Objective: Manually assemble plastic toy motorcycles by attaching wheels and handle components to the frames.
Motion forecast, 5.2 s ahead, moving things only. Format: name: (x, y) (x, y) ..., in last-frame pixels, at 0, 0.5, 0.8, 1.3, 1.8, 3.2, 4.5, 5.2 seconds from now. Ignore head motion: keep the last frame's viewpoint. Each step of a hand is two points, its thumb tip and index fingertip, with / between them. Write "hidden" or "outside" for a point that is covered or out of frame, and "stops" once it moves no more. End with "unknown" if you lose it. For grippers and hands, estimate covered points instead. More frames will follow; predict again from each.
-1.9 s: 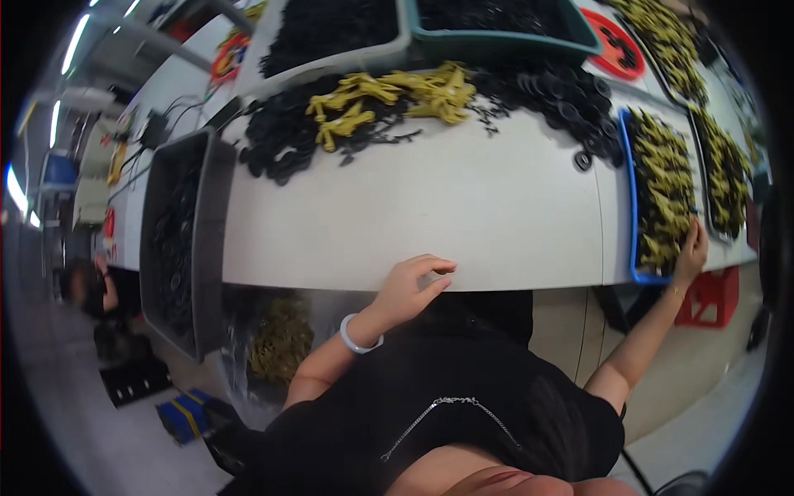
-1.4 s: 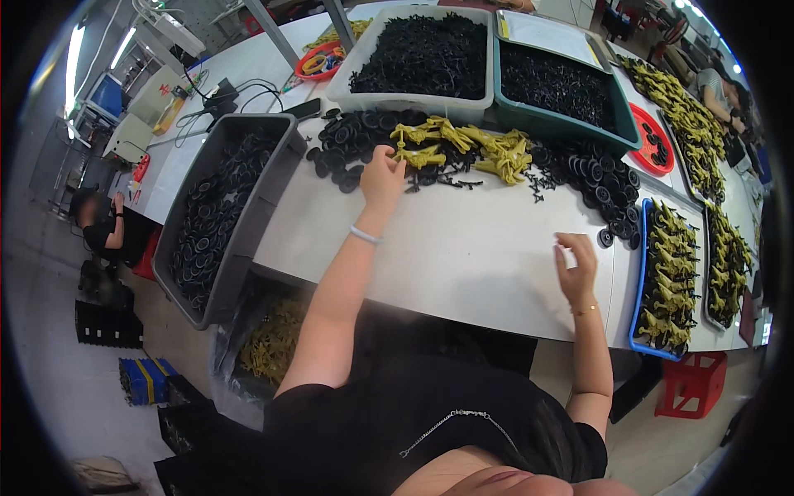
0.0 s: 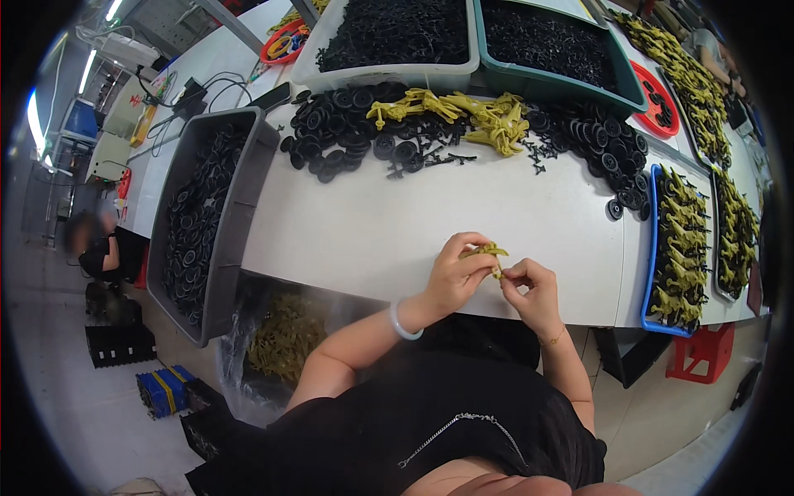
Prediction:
yellow motorcycle frame half: (486, 257) (575, 224) stops
yellow motorcycle frame half: hidden hidden hidden (434, 133) (513, 276) (578, 248) stops
yellow motorcycle frame half: hidden hidden hidden hidden hidden hidden (506, 253) (527, 233)
yellow motorcycle frame shell: (478, 250) (327, 211) (312, 221) stops
left hand: (488, 268)/(494, 264) (309, 185)/(301, 183) (388, 131)/(368, 124) (432, 164)/(430, 156) (512, 285)/(511, 277) (392, 121)/(384, 109) (508, 269)/(516, 263) (439, 158)/(442, 131)
right hand: (503, 280)/(507, 277) (596, 249)/(598, 245) (599, 245)/(602, 235) (599, 254)/(609, 242) (505, 285)/(517, 274) (598, 263)/(610, 259) (514, 276)/(525, 278) (531, 264)/(545, 245)

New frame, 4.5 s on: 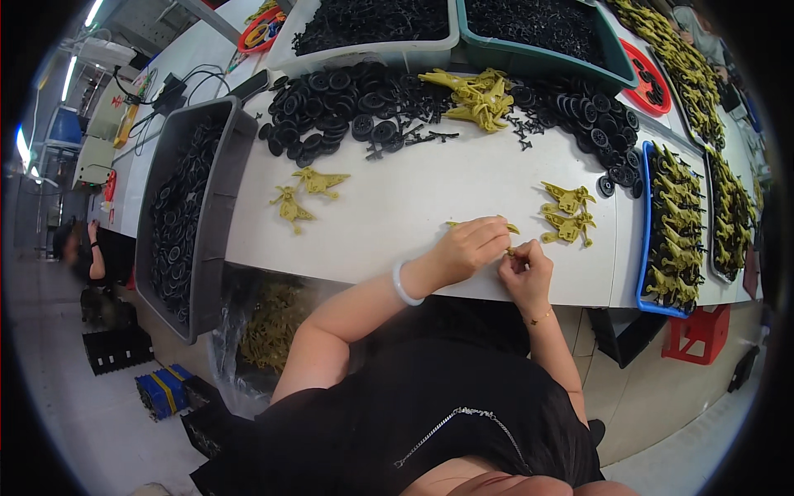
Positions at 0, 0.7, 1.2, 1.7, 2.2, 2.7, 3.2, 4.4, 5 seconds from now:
yellow motorcycle frame half: (494, 233) (516, 207) stops
yellow motorcycle frame half: hidden hidden (479, 94) (488, 200) (503, 267) (524, 244) stops
yellow motorcycle frame half: hidden hidden hidden hidden hidden hidden (490, 117) (438, 226) (464, 204)
yellow motorcycle frame shell: hidden hidden hidden hidden hidden (361, 166) (315, 184) (311, 182) hidden
left hand: (496, 250)/(504, 243) (420, 137)/(421, 109) (488, 123)/(502, 113) (493, 190)/(507, 174) (496, 273)/(504, 264) (341, 156)/(335, 148) (318, 178)/(305, 163) (453, 235)/(461, 227) (294, 152)/(278, 135)
right hand: (503, 256)/(515, 259) (521, 244)/(534, 224) (512, 246)/(519, 231) (518, 255)/(527, 236) (495, 285)/(504, 278) (540, 265)/(548, 262) (491, 117)/(487, 109) (457, 250)/(468, 254) (521, 220)/(532, 212)

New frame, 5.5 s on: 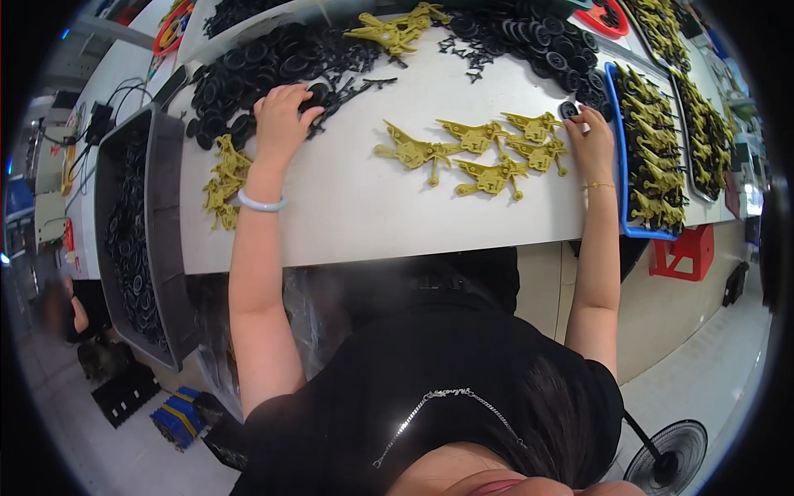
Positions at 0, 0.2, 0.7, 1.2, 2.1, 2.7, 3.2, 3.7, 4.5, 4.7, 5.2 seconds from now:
yellow motorcycle frame half: (540, 153) (540, 153) (540, 153) (540, 153) (539, 151) (555, 182) stops
yellow motorcycle frame half: (475, 135) (475, 135) (475, 135) (475, 135) (474, 131) (457, 124) stops
yellow motorcycle frame half: (490, 177) (490, 177) (490, 177) (490, 177) (483, 195) (460, 185) stops
black spoked toy wheel: (315, 95) (300, 98) (378, 154) (343, 183) (325, 174) stops
black spoked toy wheel: (569, 112) (577, 111) (431, 186) (407, 188) (383, 195) stops
black spoked toy wheel: hidden hidden hidden hidden hidden hidden (289, 100) (431, 138) (430, 140) (429, 139) (422, 138)
black spoked toy wheel: hidden hidden hidden hidden hidden hidden (526, 27) (497, 140) (491, 144) (489, 144) (481, 139)
left hand: (317, 112)/(306, 96) (311, 109)/(301, 92) (380, 180)/(384, 153) (347, 204)/(345, 183) (467, 197)/(476, 160) (303, 103)/(304, 84) (298, 105)/(290, 92) (430, 155)/(435, 129) (429, 159)/(431, 139) (427, 158)/(432, 140) (421, 157)/(425, 135)
right hand: (568, 121)/(576, 119) (573, 120)/(585, 113) (436, 204)/(432, 177) (421, 208)/(411, 178) (507, 186)/(516, 161) (567, 144)/(571, 128) (523, 34)/(522, 13) (505, 157)/(494, 128) unknown

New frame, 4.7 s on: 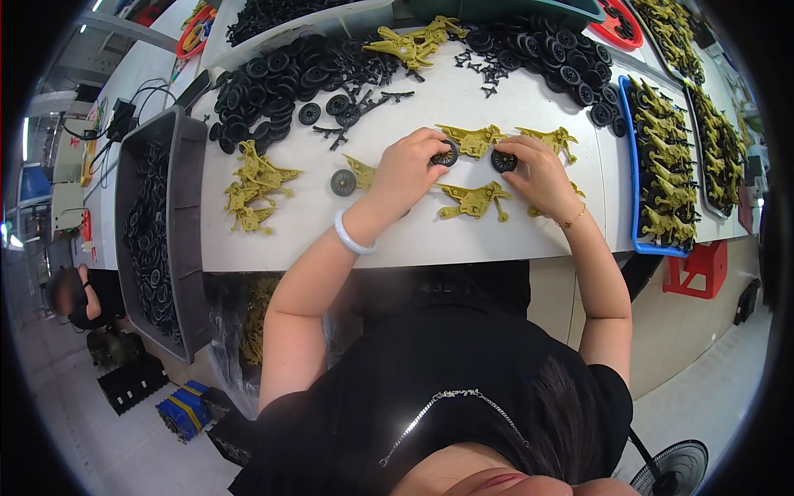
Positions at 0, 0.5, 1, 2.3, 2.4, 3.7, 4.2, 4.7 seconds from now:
black spoked toy wheel: hidden hidden hidden (539, 53) (534, 48) (504, 220) (502, 216) (499, 212)
left hand: (443, 170)/(448, 153) (437, 169)/(442, 148) (443, 166)/(443, 137) (372, 123)/(362, 103) (348, 118)/(337, 101) (441, 232)/(440, 206) stops
right hand: (509, 175)/(499, 151) (501, 171)/(495, 146) (502, 173)/(494, 147) (530, 80)/(526, 55) (532, 69)/(529, 44) (501, 237)/(500, 210) unknown

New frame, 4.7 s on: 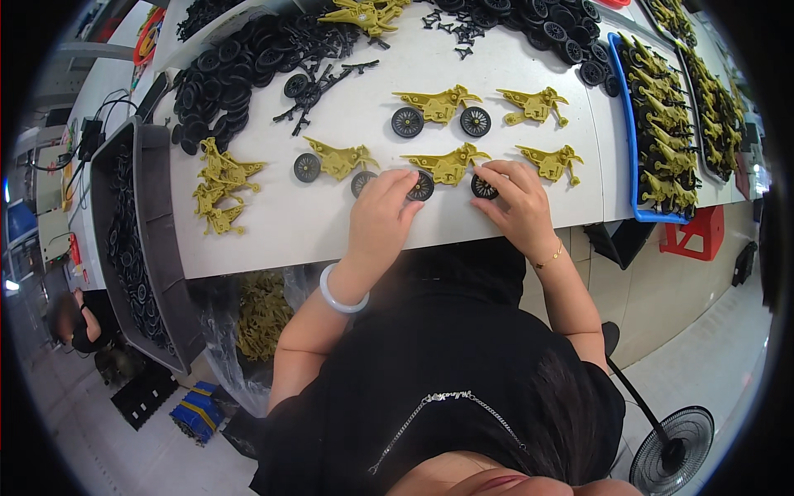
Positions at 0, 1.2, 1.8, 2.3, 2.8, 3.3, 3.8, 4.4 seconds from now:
black spoked toy wheel: hidden (284, 98) (349, 80) (506, 114) stops
black spoked toy wheel: hidden (560, 34) (570, 118) (565, 121) (566, 119) stops
black spoked toy wheel: hidden (307, 89) (307, 89) (307, 89) (307, 89) (307, 89) (312, 89) (418, 120)
black spoked toy wheel: hidden hidden hidden hidden hidden hidden (601, 77) (571, 188)
left hand: (418, 208)/(414, 178) (297, 97)/(287, 84) (355, 98)/(344, 76) (501, 131)/(506, 112) (501, 135)/(507, 120) (497, 127)/(501, 104) (315, 101)/(303, 81) (426, 132)/(428, 96)
right hand: (480, 203)/(480, 172) (558, 39)/(563, 30) (573, 130)/(580, 132) (563, 138)/(569, 127) (563, 135)/(565, 115) (575, 92)/(580, 79) (596, 88)/(607, 74) (564, 202)/(573, 177)

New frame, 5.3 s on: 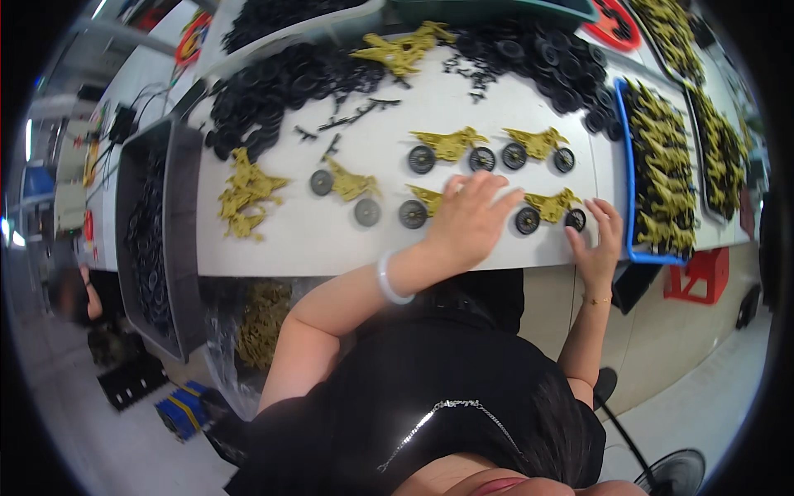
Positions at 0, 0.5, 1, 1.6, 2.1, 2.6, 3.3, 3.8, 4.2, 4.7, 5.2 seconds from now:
yellow motorcycle frame half: (351, 184) (344, 197) (330, 199) (330, 197) (334, 197) (344, 200) (345, 206) (341, 210) (334, 211) (331, 213) (328, 211)
black spoked toy wheel: (574, 219) hidden hidden hidden hidden hidden hidden hidden (553, 224) stops
black toy handlebar: hidden (379, 100) (362, 174) (358, 178) (356, 178) (351, 168) stops
small black plastic peg: hidden hidden hidden hidden hidden (480, 97) (492, 94) (500, 92) (379, 216) (371, 221) (370, 223)
left hand: (492, 223)/(510, 195) (359, 208)/(359, 184) (366, 215)/(358, 197) (370, 212)/(361, 195) (371, 216)/(362, 197) (370, 218)/(358, 200) (367, 226)/(357, 203) stops
right hand: (574, 227)/(587, 203) (394, 104)/(398, 92) (376, 178)/(372, 178) (372, 176)/(377, 176) (369, 182)/(371, 174) (477, 106)/(479, 98) (494, 100)/(491, 98) (499, 100)/(497, 93) (389, 220)/(385, 213) (383, 228)/(375, 224) (376, 228)/(375, 224)

